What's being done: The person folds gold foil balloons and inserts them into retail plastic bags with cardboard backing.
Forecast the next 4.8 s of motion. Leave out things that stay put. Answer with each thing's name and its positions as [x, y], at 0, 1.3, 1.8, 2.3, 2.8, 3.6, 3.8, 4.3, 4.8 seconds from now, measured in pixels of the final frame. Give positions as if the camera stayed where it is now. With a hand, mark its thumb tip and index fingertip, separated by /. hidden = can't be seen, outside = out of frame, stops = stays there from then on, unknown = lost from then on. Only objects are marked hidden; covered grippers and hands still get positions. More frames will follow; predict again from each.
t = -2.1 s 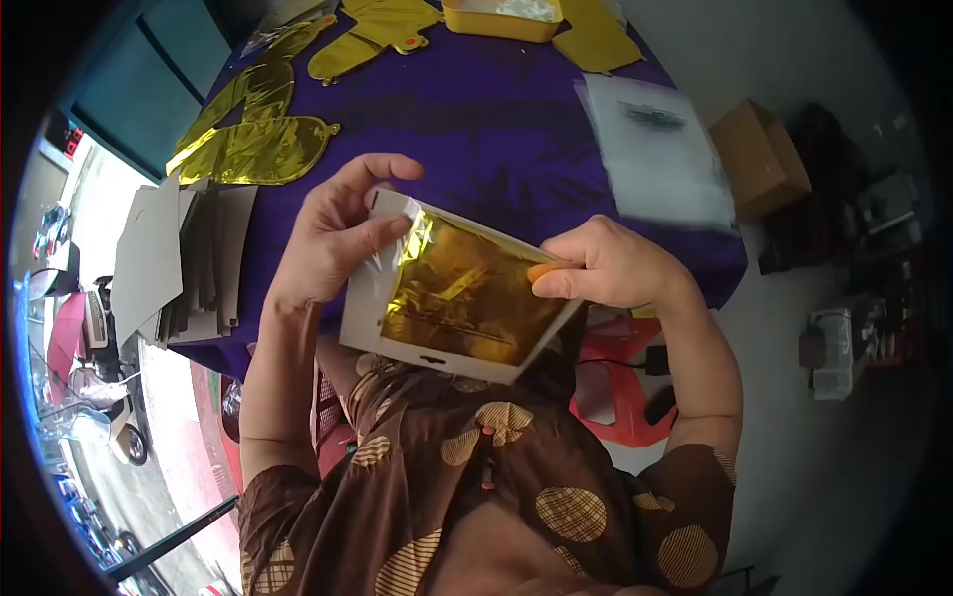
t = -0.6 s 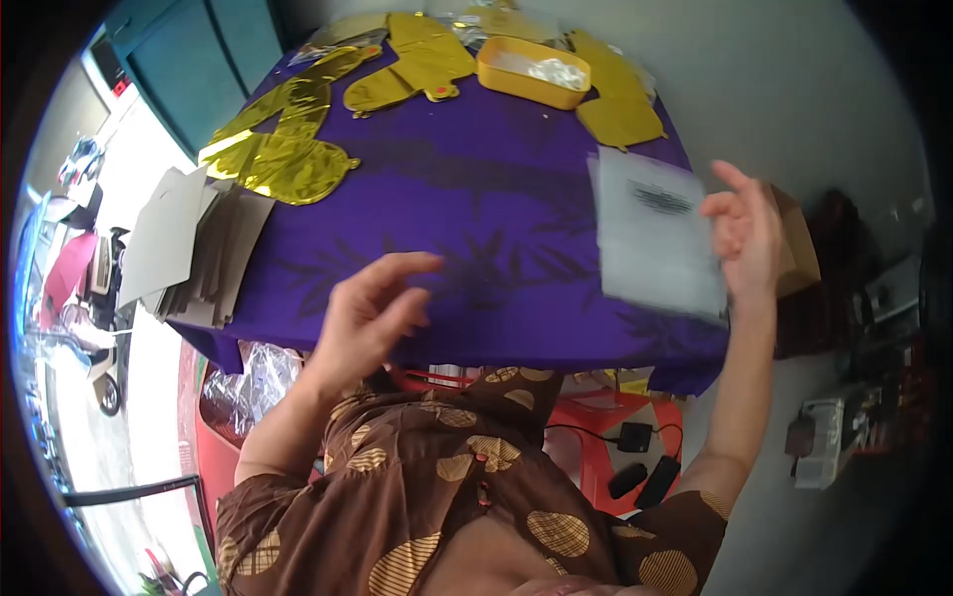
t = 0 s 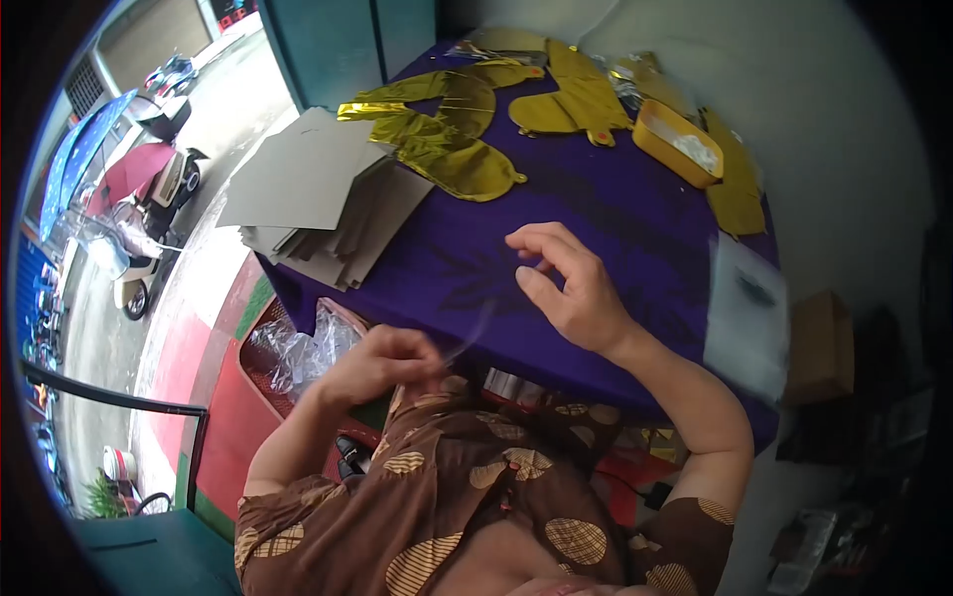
gold foil letter A balloon: [450, 131] [435, 118] [446, 112] [443, 104] [440, 81] [570, 5] [655, 111] [619, 264] [674, 297]
left hand: [436, 366]/[437, 374] [272, 180]/[284, 150] [373, 133]/[382, 128] [438, 172]/[453, 171] [447, 154]/[438, 144] [440, 155]/[438, 152] [429, 158]/[429, 157] [474, 148]/[462, 128] [573, 271]/[615, 231]
right hand: [521, 278]/[514, 247] [466, 177]/[469, 173] [450, 163]/[473, 167] [461, 142]/[467, 157] [469, 77]/[469, 83] outside [887, 161]/[871, 129] [654, 384]/[660, 375] [635, 400]/[643, 374]

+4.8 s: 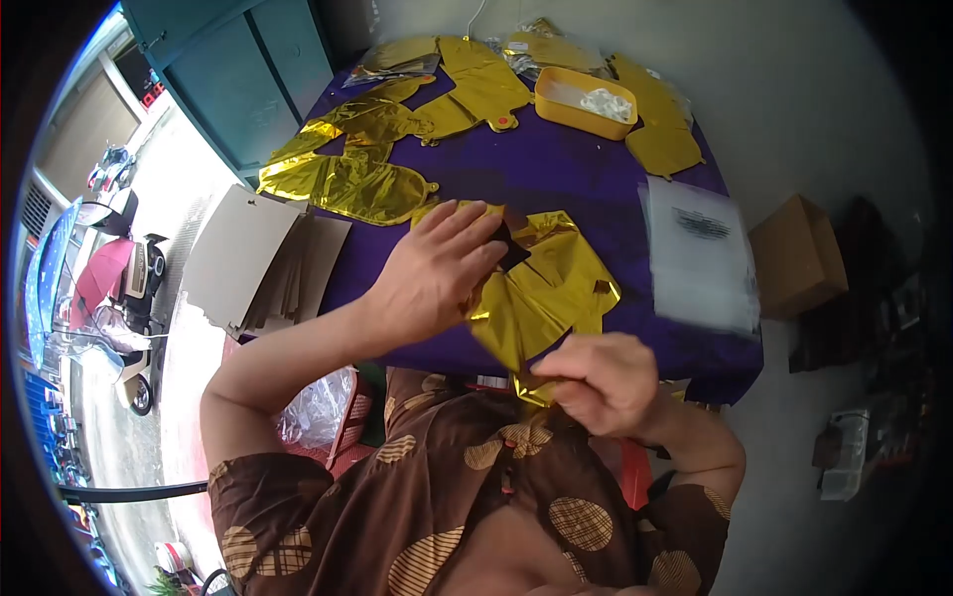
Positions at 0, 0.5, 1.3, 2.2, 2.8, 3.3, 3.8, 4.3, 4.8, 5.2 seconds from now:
gold foil letter A balloon: [543, 291] [560, 180] [460, 236] [500, 260] [467, 239] stops
gold foil letter balloon with red valve: [479, 89] [479, 89] [479, 89] [479, 89] [479, 89] [468, 83] [470, 85] [468, 84] [460, 83] [456, 89]
left hand: [476, 276]/[503, 228] [510, 108]/[491, 101] [379, 206]/[440, 202] [463, 278]/[480, 240] [405, 134]/[412, 119] [419, 130]/[407, 124] [435, 132]/[420, 117] [440, 99]/[431, 98] [423, 96]/[435, 104] [421, 97]/[430, 104]
right hand: [542, 391]/[544, 365] [560, 287]/[606, 215] [657, 273]/[657, 262] [542, 298]/[548, 245] [537, 297]/[548, 240] [542, 275]/[548, 228] [511, 226]/[511, 191] [477, 148]/[475, 131] [456, 122]/[459, 124] [462, 106]/[469, 115]

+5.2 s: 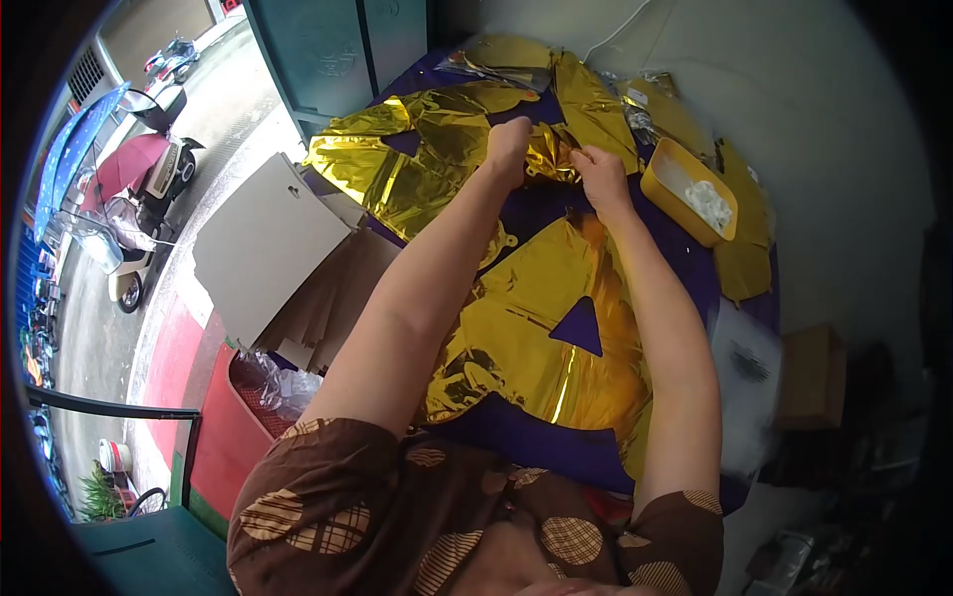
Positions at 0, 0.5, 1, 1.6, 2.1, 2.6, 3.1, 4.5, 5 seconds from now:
gold foil letter balloon with red valve: [573, 134] [571, 133] [570, 132] [574, 126] [572, 124] [575, 125] [607, 125] [573, 329] [570, 361]
left hand: [524, 120]/[530, 128] [541, 134]/[541, 149] [536, 139]/[538, 152] [537, 132]/[540, 147] [532, 124]/[543, 143] [535, 130]/[541, 145] [564, 127]/[548, 124] [620, 164]/[608, 146] [549, 357]/[570, 306]
right hand: [570, 152]/[573, 164] [568, 146]/[571, 160] [584, 157]/[578, 152] [557, 160]/[561, 155] [549, 155]/[563, 145] [555, 163]/[564, 154] [636, 109]/[639, 116] [522, 451]/[534, 451] [639, 400]/[643, 365]

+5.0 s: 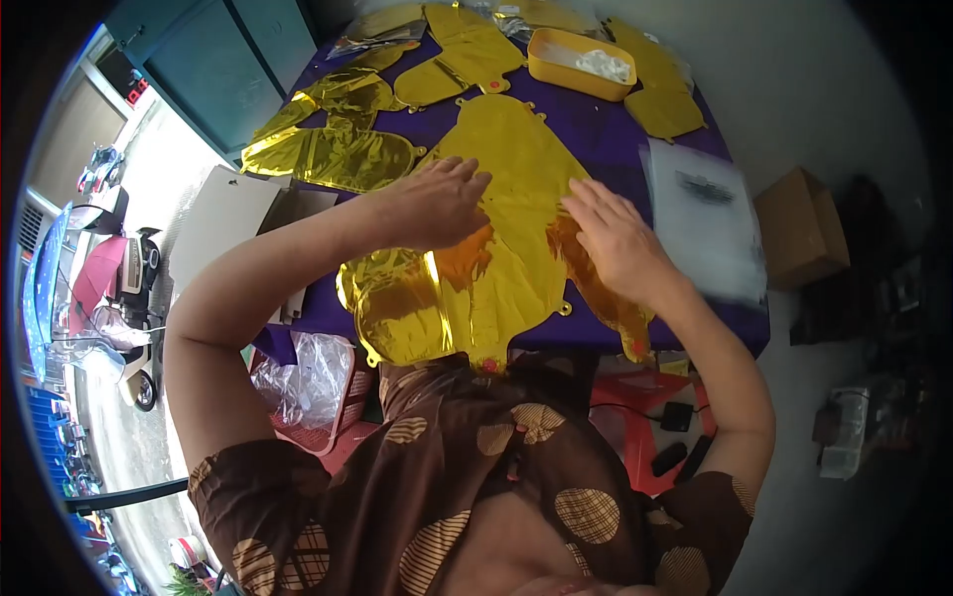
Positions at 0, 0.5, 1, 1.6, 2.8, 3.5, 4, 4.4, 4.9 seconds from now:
left hand: [478, 223]/[482, 176] [466, 220]/[464, 200] [481, 247]/[485, 177] [474, 339]/[508, 275] [467, 325]/[503, 278] [435, 327]/[505, 259] [592, 162]/[608, 149] [624, 138]/[626, 111] [656, 145]/[652, 125]
right hand: [585, 235]/[572, 200] [585, 261]/[591, 215] [599, 234]/[602, 194] [612, 292]/[617, 252] [610, 292]/[617, 251] [656, 220]/[656, 205] [643, 133]/[644, 129] [642, 118]/[649, 121] [672, 100]/[678, 104]

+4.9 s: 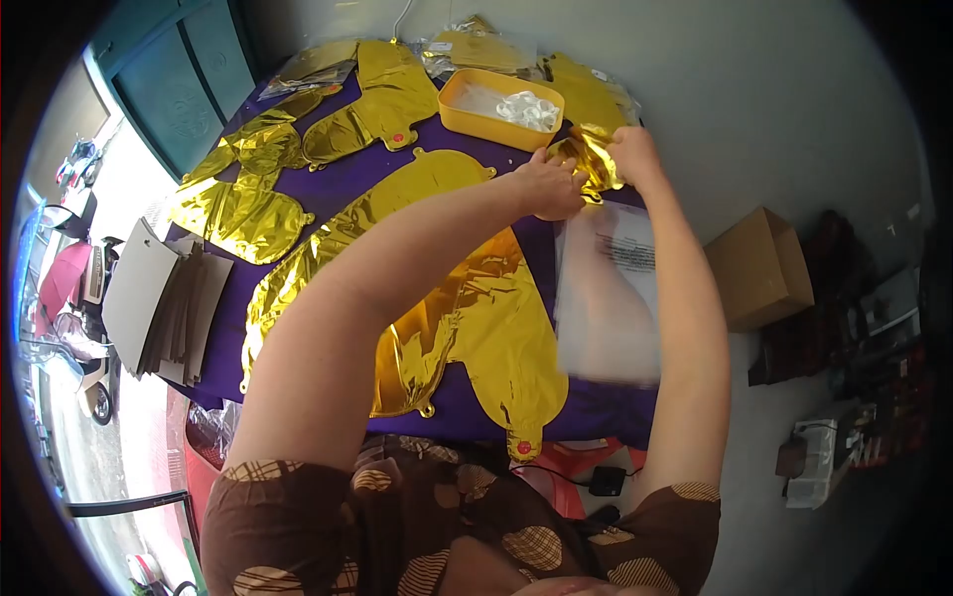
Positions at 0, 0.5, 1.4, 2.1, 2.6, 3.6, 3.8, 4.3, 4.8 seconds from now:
gold foil letter balloon with red valve: [591, 142] [643, 40] [569, 214] [354, 285] [289, 377] [305, 320] [294, 326] [291, 323] [308, 346]
left hand: [579, 203]/[578, 178] [593, 208]/[581, 184] [528, 103]/[548, 155] [403, 178]/[415, 169] [330, 252]/[333, 258] [275, 239]/[292, 238] [258, 243]/[277, 236] [262, 239]/[283, 229] [263, 250]/[292, 251]
right hand: [608, 147]/[615, 151] [695, 18]/[690, 14] [603, 230]/[609, 222] [378, 400]/[333, 407] [348, 475]/[310, 463] [452, 296]/[444, 263] [459, 292]/[448, 259] [464, 270]/[447, 240] [440, 174]/[450, 138]

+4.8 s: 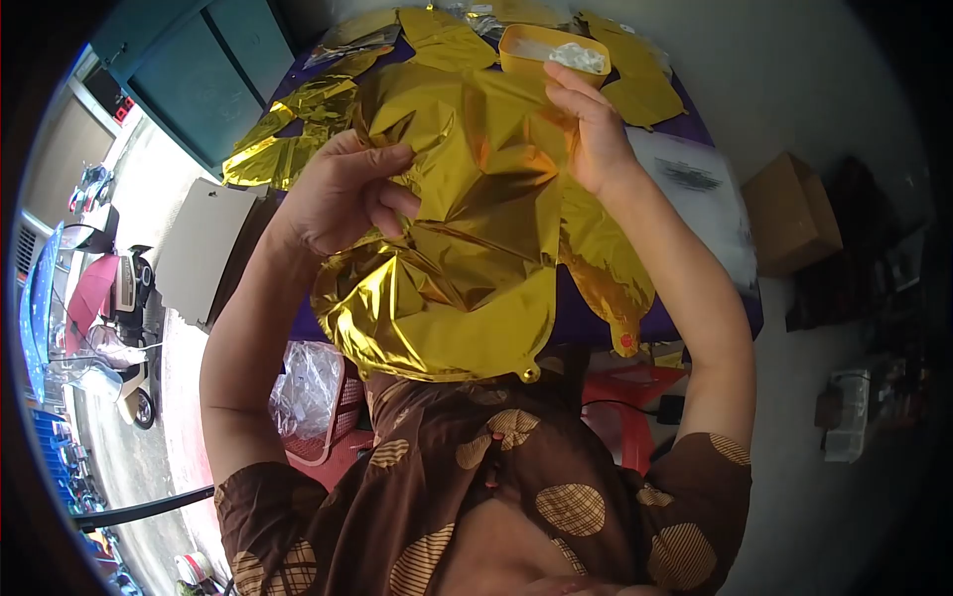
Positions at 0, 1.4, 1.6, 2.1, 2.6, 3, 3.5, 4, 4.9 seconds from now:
gold foil letter balloon with red valve: [454, 223] [464, 211] [460, 212] [463, 215] [466, 214] [476, 221] [477, 215] [467, 219] [459, 187]
left hand: [399, 143]/[421, 149] [397, 257]/[406, 242] [392, 262]/[404, 250] [402, 215]/[409, 212] [407, 239]/[428, 223] [389, 170]/[442, 203] [425, 167]/[449, 161] [432, 169]/[452, 147] [437, 120]/[456, 94]
right hand: [550, 88]/[543, 67] [609, 133]/[605, 117] [629, 168]/[617, 148] [608, 217]/[590, 206] [525, 305]/[517, 256] [537, 284]/[528, 257] [521, 293]/[513, 267] [541, 254]/[542, 212] [539, 216]/[543, 183]

